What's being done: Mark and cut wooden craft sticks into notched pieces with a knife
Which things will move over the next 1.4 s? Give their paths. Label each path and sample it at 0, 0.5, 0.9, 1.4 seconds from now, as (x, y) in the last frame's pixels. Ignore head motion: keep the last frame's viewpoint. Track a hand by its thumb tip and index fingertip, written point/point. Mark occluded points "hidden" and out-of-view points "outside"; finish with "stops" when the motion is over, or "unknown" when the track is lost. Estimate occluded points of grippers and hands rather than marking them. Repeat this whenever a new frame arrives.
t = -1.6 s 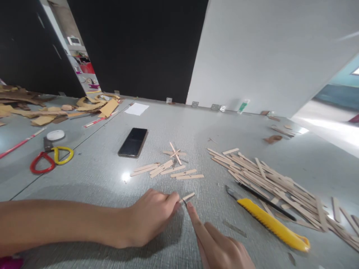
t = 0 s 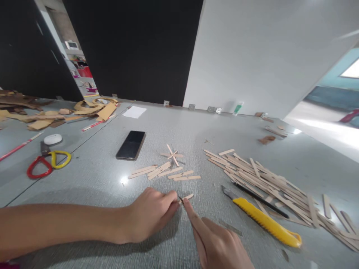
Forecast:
left hand: (175, 202)/(170, 211) (174, 204)/(168, 214) (174, 201)/(166, 212) (171, 207)/(167, 218)
right hand: (204, 229)/(184, 199) (205, 229)/(189, 196) (206, 235)/(191, 201) (208, 240)/(185, 204)

